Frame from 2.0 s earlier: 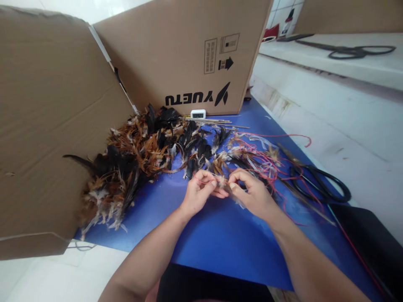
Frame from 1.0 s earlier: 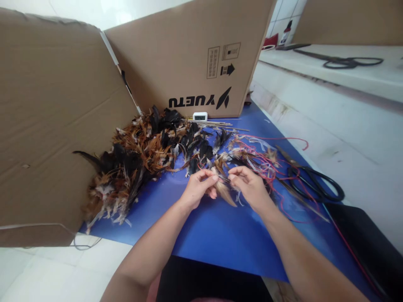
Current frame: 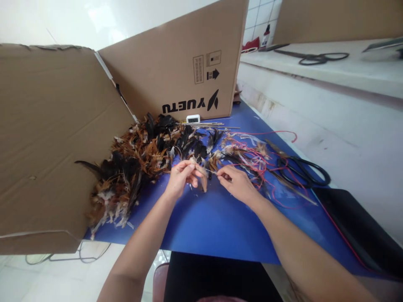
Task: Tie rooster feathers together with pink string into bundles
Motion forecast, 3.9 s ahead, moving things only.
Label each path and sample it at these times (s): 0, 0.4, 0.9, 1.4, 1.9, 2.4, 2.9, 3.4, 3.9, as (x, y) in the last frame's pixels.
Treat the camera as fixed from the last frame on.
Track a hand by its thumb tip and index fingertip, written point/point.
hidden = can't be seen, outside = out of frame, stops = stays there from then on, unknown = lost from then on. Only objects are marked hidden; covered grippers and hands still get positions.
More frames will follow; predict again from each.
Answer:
small brown feather bundle: (200, 173) (209, 193) (211, 168) (201, 174) (195, 170) (194, 169) (193, 168) stops
large black-handled scissors: (291, 164) (291, 164) (291, 164) (291, 164) (291, 164) (293, 164) (289, 149) (290, 116) (261, 116)
left hand: (195, 164)/(197, 168) (211, 184)/(211, 187) (199, 173)/(200, 176) (210, 179)/(208, 183) (203, 175)/(201, 175) (202, 174)/(199, 174) (201, 173)/(198, 173) stops
right hand: (220, 177)/(218, 178) (212, 181)/(210, 181) (224, 166)/(226, 168) (212, 176)/(215, 178) (229, 169)/(230, 167) (297, 172)/(298, 164) (296, 159)/(298, 144) (294, 128)/(310, 106) (246, 140)/(254, 114)

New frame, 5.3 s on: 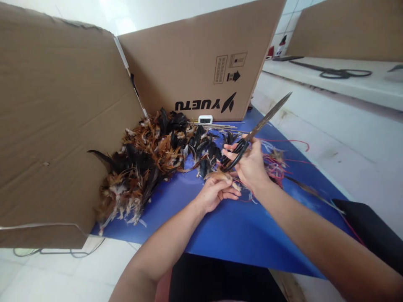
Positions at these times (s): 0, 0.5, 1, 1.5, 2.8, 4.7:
small brown feather bundle: (222, 177) (221, 175) (214, 164) (213, 164) (216, 169) (218, 170)
large black-handled scissors: (249, 138) (344, 86) (323, 197) (282, 229) (268, 221) hidden
left hand: (234, 182)/(236, 181) (233, 180)/(231, 184) (222, 171)/(218, 174) (220, 171)/(216, 175) (227, 176)/(221, 180) (230, 179)/(221, 179)
right hand: (227, 151)/(245, 138) (287, 111)/(331, 88) (312, 203)/(299, 187) (275, 243)/(264, 216) (263, 233)/(255, 217) unknown

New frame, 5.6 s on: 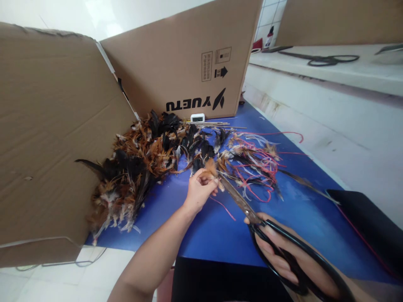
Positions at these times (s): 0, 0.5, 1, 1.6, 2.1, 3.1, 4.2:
small brown feather bundle: (208, 170) (208, 171) (200, 166) (180, 158) (178, 158) (183, 159) (165, 158)
large black-handled scissors: (259, 224) (263, 212) (265, 213) (267, 221) (270, 223) stops
left hand: (222, 179)/(212, 180) (217, 177)/(210, 180) (207, 173)/(203, 175) (188, 165)/(183, 167) (187, 167)/(182, 170) (191, 167)/(186, 170) (171, 167)/(166, 166)
right hand: (261, 224)/(254, 227) (264, 210)/(257, 214) (266, 227)/(260, 204) (276, 230)/(259, 211) (223, 194)/(216, 171) (237, 163)/(234, 166) (253, 173)/(248, 172)

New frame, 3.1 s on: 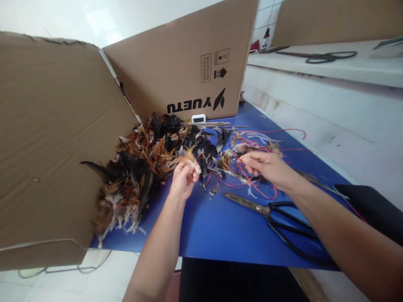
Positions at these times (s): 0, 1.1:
small brown feather bundle: (187, 158) (170, 156)
left hand: (196, 165)/(191, 169) (176, 165)/(171, 165)
right hand: (241, 159)/(238, 163) (258, 170)/(252, 170)

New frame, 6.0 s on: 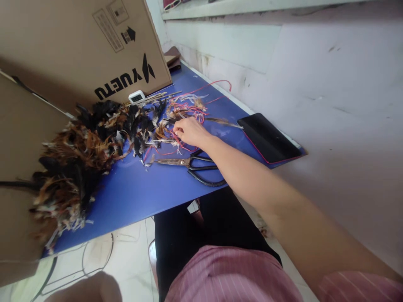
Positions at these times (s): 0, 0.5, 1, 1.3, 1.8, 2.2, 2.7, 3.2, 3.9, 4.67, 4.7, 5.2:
tangle of pink strings: (188, 113) (188, 113) (188, 113) (188, 113) (188, 113) (188, 113) (188, 113) (188, 113) (188, 113) (188, 113) (188, 113) (179, 113)
small black feather bundle: (159, 110) (159, 110) (159, 110) (159, 110) (159, 110) (157, 111) (139, 108) (140, 112) stops
right hand: (178, 132)/(174, 135) (178, 134)/(175, 137) (175, 131)/(172, 131) (177, 125)/(173, 125) (183, 119)/(178, 120) (151, 116)/(158, 117) (137, 113)/(141, 116) (167, 161)/(165, 154) (177, 154)/(166, 151) (210, 168)/(199, 162) (211, 168)/(200, 162) (230, 177)/(213, 171)

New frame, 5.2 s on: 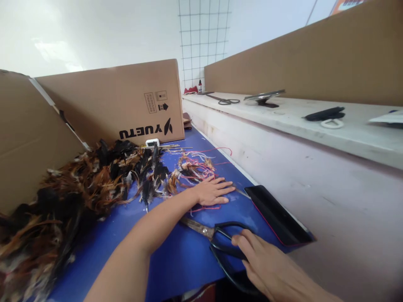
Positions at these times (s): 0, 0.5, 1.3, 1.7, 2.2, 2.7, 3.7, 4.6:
large black-handled scissors: (215, 236) (258, 223) (224, 171) (220, 168) stops
tangle of pink strings: (196, 170) (186, 168) (175, 178) (172, 171) (172, 167) stops
long dark feather: (234, 189) (202, 185) (187, 176) (187, 178) (187, 178) hidden hidden hidden
left hand: (228, 202)/(236, 189) (192, 199)/(203, 189) (189, 176)/(193, 168) (181, 229)/(194, 209) (164, 173)/(170, 169) (158, 212)/(155, 192) (123, 188)/(131, 186) (85, 198)/(80, 185)
right hand: (251, 257)/(232, 244) (296, 249)/(292, 229) (230, 178)/(231, 171) (225, 174)/(226, 167) (221, 174)/(218, 172) (181, 188)/(188, 176) (141, 290)/(123, 264) (181, 189)/(181, 184)

